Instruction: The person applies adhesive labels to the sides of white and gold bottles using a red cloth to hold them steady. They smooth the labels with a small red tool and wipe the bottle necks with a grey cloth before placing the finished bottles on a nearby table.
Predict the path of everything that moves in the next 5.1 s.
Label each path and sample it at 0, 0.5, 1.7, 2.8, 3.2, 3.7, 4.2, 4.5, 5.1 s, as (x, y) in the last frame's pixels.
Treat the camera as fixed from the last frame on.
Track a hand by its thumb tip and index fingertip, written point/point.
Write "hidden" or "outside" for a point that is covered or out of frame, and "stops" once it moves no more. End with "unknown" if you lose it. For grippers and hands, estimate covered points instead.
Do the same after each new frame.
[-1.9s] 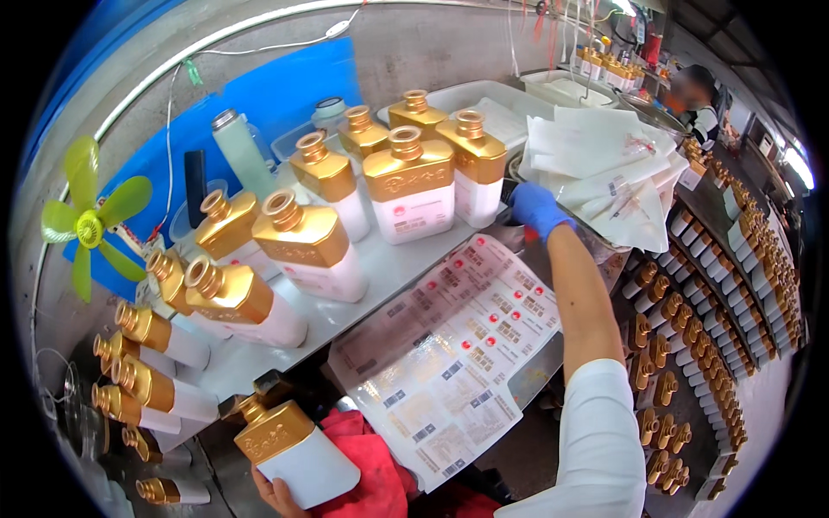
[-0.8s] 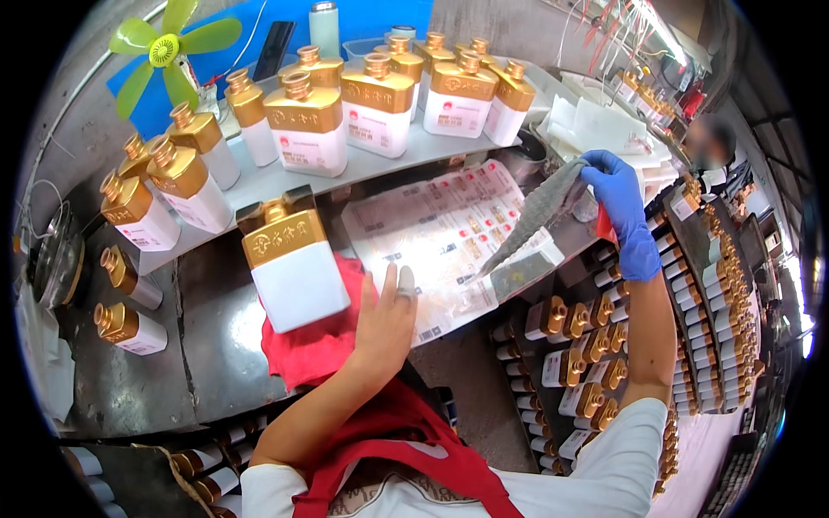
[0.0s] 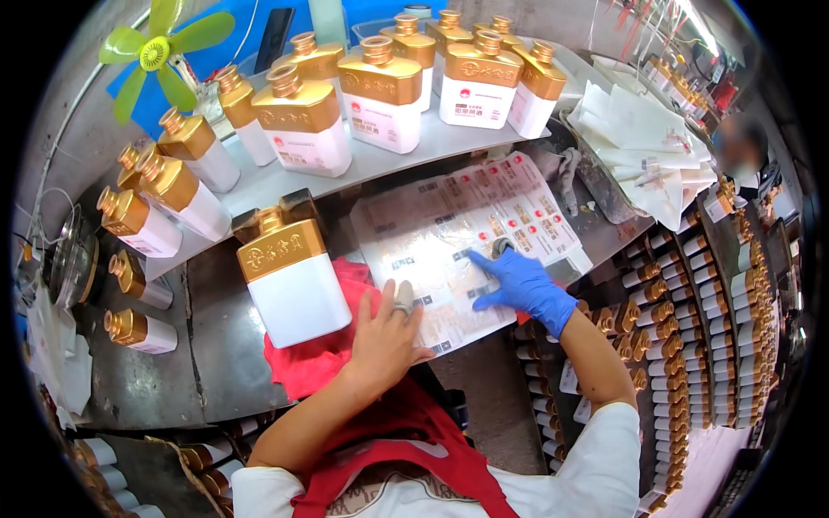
white and gold bottle: (291, 278) (291, 278) (291, 278) (291, 278) (291, 278) (290, 282) (309, 282) stops
small red squeegee: (523, 316) (487, 261) (491, 381) (521, 200) (504, 237) (392, 322) (385, 346) (362, 298) hidden
sheet of labels: (460, 253) (462, 253) (452, 255) (387, 239) stops
clear label with barcode and text: (482, 309) (482, 309) (497, 310) hidden hidden (293, 332) (301, 302) stops
left hand: (430, 352)/(418, 308) (434, 356)/(422, 312) (427, 359)/(415, 321) (357, 391)/(356, 363) (287, 370)/(282, 355) (276, 332)/(248, 272) (311, 318)/(256, 270) (307, 327)/(254, 272) (298, 304)/(256, 260)
right hand: (477, 310)/(476, 250) (436, 248)/(434, 205) (504, 333)/(506, 338) (495, 166)/(496, 171) (479, 190)/(486, 191) (316, 307)/(331, 295) (335, 311)/(353, 248) (322, 323)/(346, 278) (318, 298)/(338, 256)

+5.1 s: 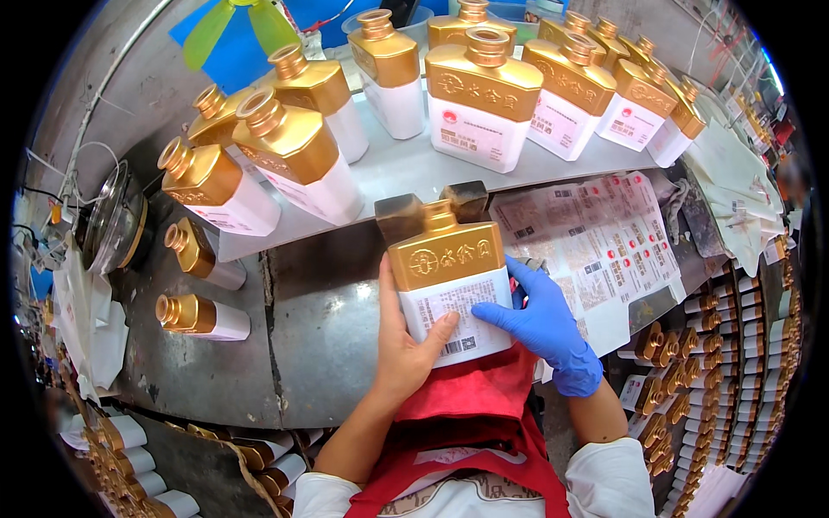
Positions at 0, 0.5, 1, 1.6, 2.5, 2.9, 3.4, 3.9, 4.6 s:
small red squeegee: hidden hidden hidden hidden hidden hidden hidden (572, 279) (525, 303)
left hand: (453, 315)/(393, 254) (449, 314)/(394, 250) (441, 300)/(392, 249) (431, 291)/(390, 247) (447, 332)/(392, 270) (436, 325)/(384, 272) (424, 307)/(385, 256) (421, 308)/(385, 255) (425, 317)/(390, 261)
right hand: (475, 309)/(490, 259) (482, 308)/(501, 248) (480, 292)/(498, 245) (485, 279)/(490, 249) (481, 334)/(501, 279) (487, 327)/(502, 275) (485, 296)/(495, 264) (591, 250)/(574, 242) (533, 299)/(547, 263)

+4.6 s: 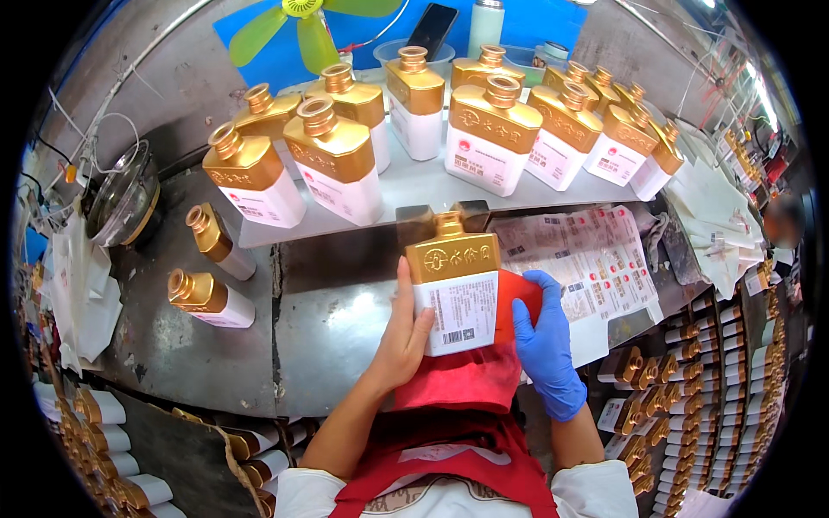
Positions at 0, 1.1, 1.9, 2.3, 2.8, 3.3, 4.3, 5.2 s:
small red squeegee: (516, 304) (476, 304) (583, 340) (611, 348) (659, 315) (647, 283) (646, 266) (524, 385)
clear label with red logo: hidden hidden hidden hidden (644, 296) (634, 257) hidden (464, 312)
left hand: (429, 311)/(402, 261) (455, 345)/(386, 288) (452, 345)/(433, 300) (454, 339)/(441, 298) (457, 337)/(441, 294) (449, 338)/(440, 295) (452, 343)/(442, 298) (452, 311)/(410, 268)
right hand: (523, 301)/(535, 271) (494, 336)/(492, 321) (484, 335)/(487, 302) (617, 316)/(615, 302) (652, 288)/(650, 287) (636, 263)/(640, 265) (642, 245)/(644, 243) (499, 331)/(487, 317)

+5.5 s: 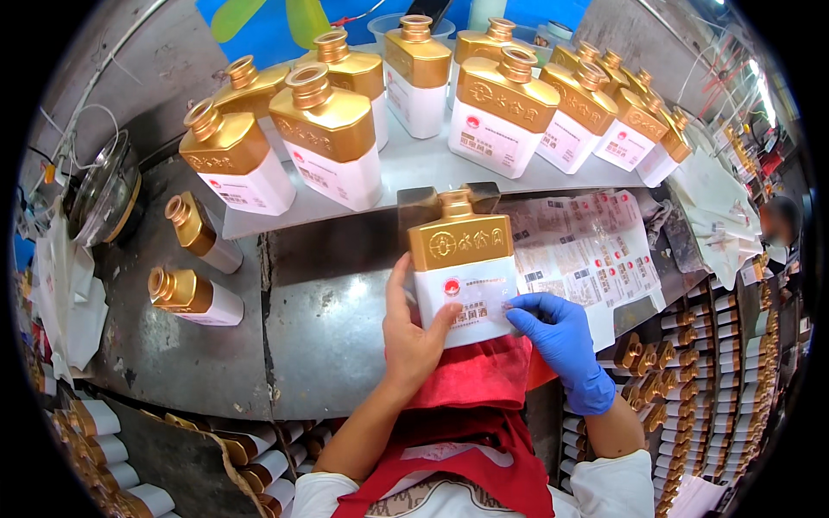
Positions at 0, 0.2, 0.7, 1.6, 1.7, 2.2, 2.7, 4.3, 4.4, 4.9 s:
small red squeegee: (539, 369) hidden hidden (513, 284) (512, 287) (526, 336) (538, 335) (491, 303) stops
left hand: (457, 305)/(408, 258) (464, 314)/(407, 260) (435, 305)/(397, 254) (459, 314)/(404, 249) (458, 317)/(407, 249) (427, 306)/(395, 253) (439, 306)/(397, 251) (460, 347)/(404, 264) stops
right hand: (510, 316)/(509, 301) (513, 306)/(523, 273) (501, 304)/(506, 267) (480, 296)/(498, 249) (483, 301)/(499, 254) (496, 297)/(504, 256) (512, 285)/(509, 263) (501, 319)/(506, 281) (501, 319)/(505, 281) (506, 310)/(510, 271)

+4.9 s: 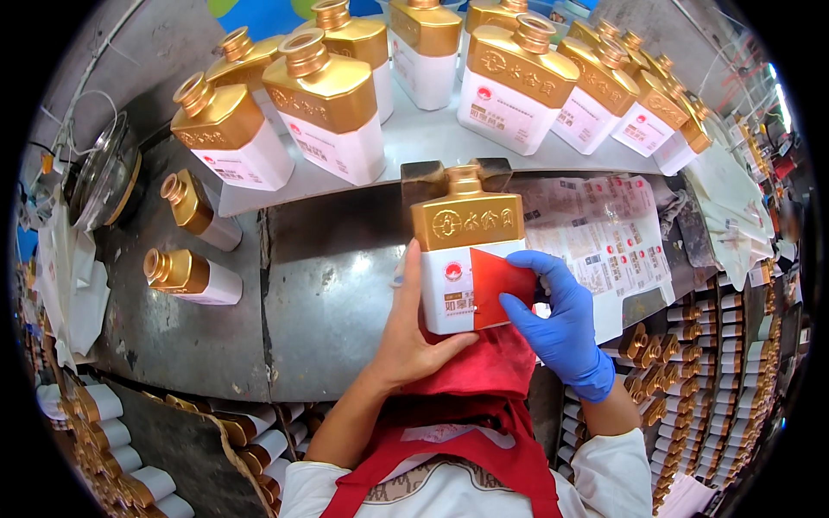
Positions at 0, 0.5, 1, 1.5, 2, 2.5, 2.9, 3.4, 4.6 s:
small red squeegee: (496, 286) (511, 285) (454, 335) (606, 314) (658, 301) (659, 292) (585, 314) (534, 244) (528, 241)
thin gold label strip: hidden hidden hidden hidden hidden hidden (491, 248) (463, 196) (458, 195)
left hand: (466, 331)/(408, 242) (436, 298)/(399, 232) (399, 289)/(388, 239) (392, 299)/(377, 238) (379, 291)/(354, 239) (364, 275)/(357, 244) (445, 238)/(469, 245) (453, 202)/(447, 198) (434, 194)/(431, 174)
right hand: (514, 296)/(521, 254) (510, 291)/(527, 253) (473, 360)/(453, 351) (558, 345)/(561, 327) (659, 274)/(658, 275) (661, 256)/(660, 259) (526, 263)/(518, 254) (483, 196)/(489, 202) (483, 194)/(484, 198)

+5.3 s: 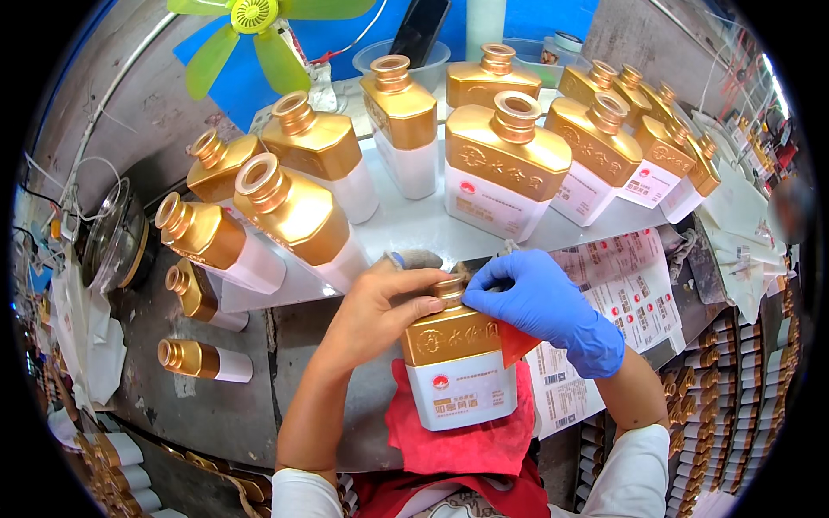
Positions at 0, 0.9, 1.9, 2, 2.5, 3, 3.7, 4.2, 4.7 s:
white and gold bottle: (459, 363) (447, 367) (432, 409) (427, 412) (442, 426) (451, 439) (280, 406) (91, 327) (176, 316)
small red squeegee: (517, 342) hidden hidden hidden (581, 412) (542, 429) (423, 460) (109, 241) (193, 276)
clear label with red logo: (465, 390) (450, 400) (443, 446) (437, 451) (449, 461) (462, 471) (281, 462) (96, 365) (181, 339)
thin gold label strip: (452, 299) (447, 305) (430, 361) hidden hidden hidden hidden hidden hidden
left hand: (436, 306)/(444, 278) (439, 316)/(451, 284) (395, 356)/(431, 336) (384, 358)/(431, 339) (407, 408)/(455, 371) (408, 427)/(450, 368) (236, 443)/(247, 413) (202, 508)/(197, 496) outside
right hand: (473, 298)/(473, 296) (460, 376)/(459, 304) (499, 418)/(446, 372) (496, 414)/(421, 390) (466, 414)/(397, 407) (493, 408)/(473, 379) (309, 348)/(306, 315) (73, 241)/(88, 228) (164, 278)/(170, 263)

